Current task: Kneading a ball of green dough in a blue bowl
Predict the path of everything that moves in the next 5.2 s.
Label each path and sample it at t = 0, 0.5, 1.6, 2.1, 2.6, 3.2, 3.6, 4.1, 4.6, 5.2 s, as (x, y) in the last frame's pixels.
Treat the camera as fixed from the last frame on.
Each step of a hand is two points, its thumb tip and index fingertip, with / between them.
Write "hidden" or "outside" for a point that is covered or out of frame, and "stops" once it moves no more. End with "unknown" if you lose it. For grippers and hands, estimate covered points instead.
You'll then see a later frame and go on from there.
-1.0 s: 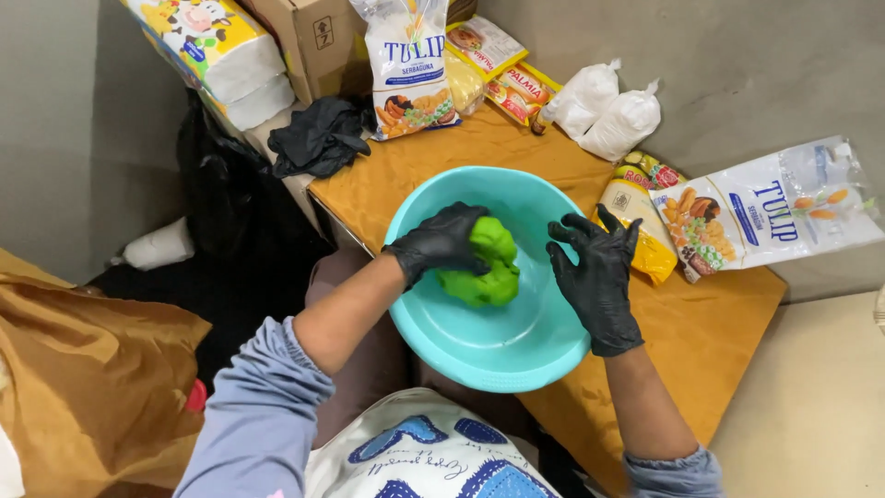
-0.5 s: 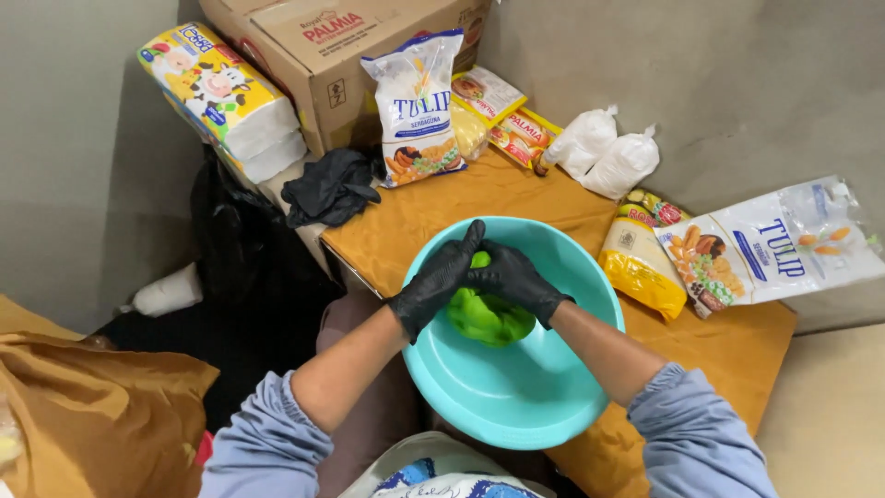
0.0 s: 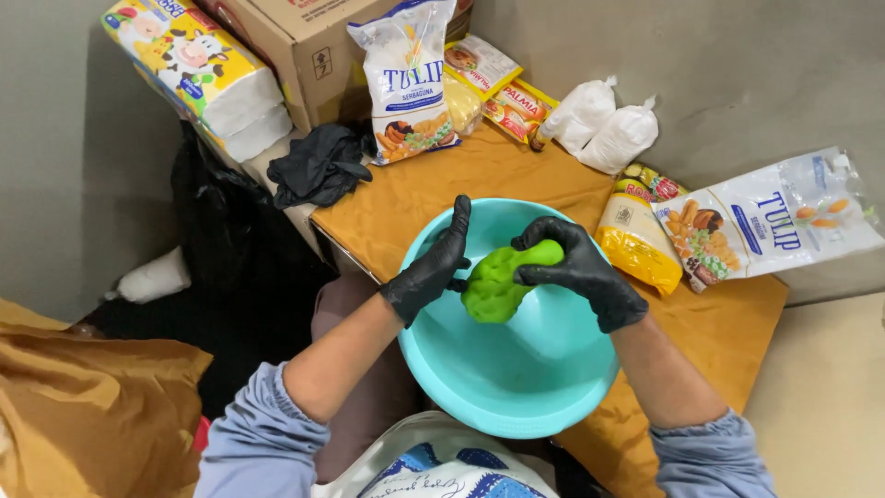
green dough ball: (502, 279) (517, 299) (484, 295) (510, 321) (499, 300) (503, 312) (505, 304) (508, 324) (502, 292) (462, 309)
left hand: (471, 186)/(465, 225) (428, 254)/(444, 201) (409, 288)/(409, 228) (415, 288)/(413, 232) (415, 297)/(411, 228) stops
right hand: (514, 280)/(524, 250) (482, 335)/(491, 281) (442, 301)/(448, 254) (498, 359)/(490, 282) (473, 293)/(486, 263) (511, 372)/(480, 287) (493, 310)/(498, 275) (506, 385)/(476, 279) (483, 284)/(497, 245) (464, 354)/(451, 269)

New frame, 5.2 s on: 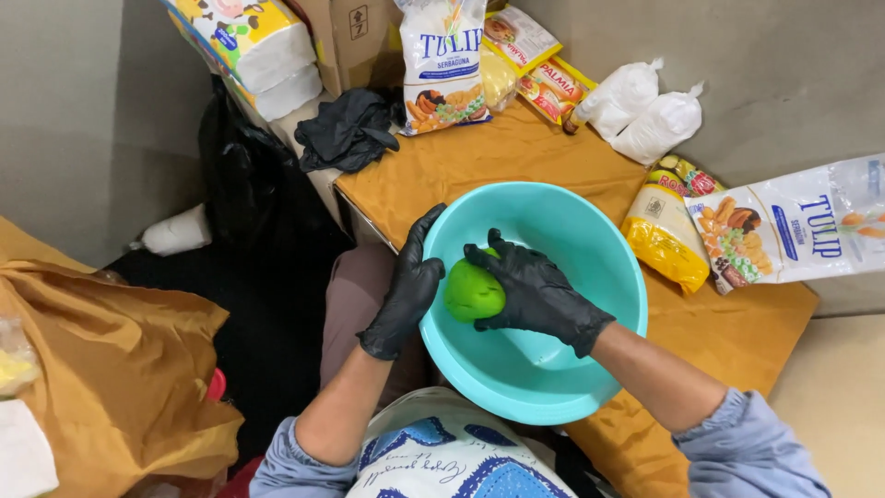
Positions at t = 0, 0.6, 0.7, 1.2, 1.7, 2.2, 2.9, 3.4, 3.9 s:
green dough ball: (477, 288) (526, 293) (522, 295) (525, 277) (517, 306) (538, 289) (502, 299) (512, 287) (518, 304)
right hand: (476, 333)/(470, 247) (521, 338)/(534, 260) (492, 333)/(513, 248) (500, 290)/(511, 242) (509, 348)/(494, 257) (518, 301)/(534, 259) (492, 340)/(479, 266) (477, 292)/(476, 246) (511, 328)/(503, 275)

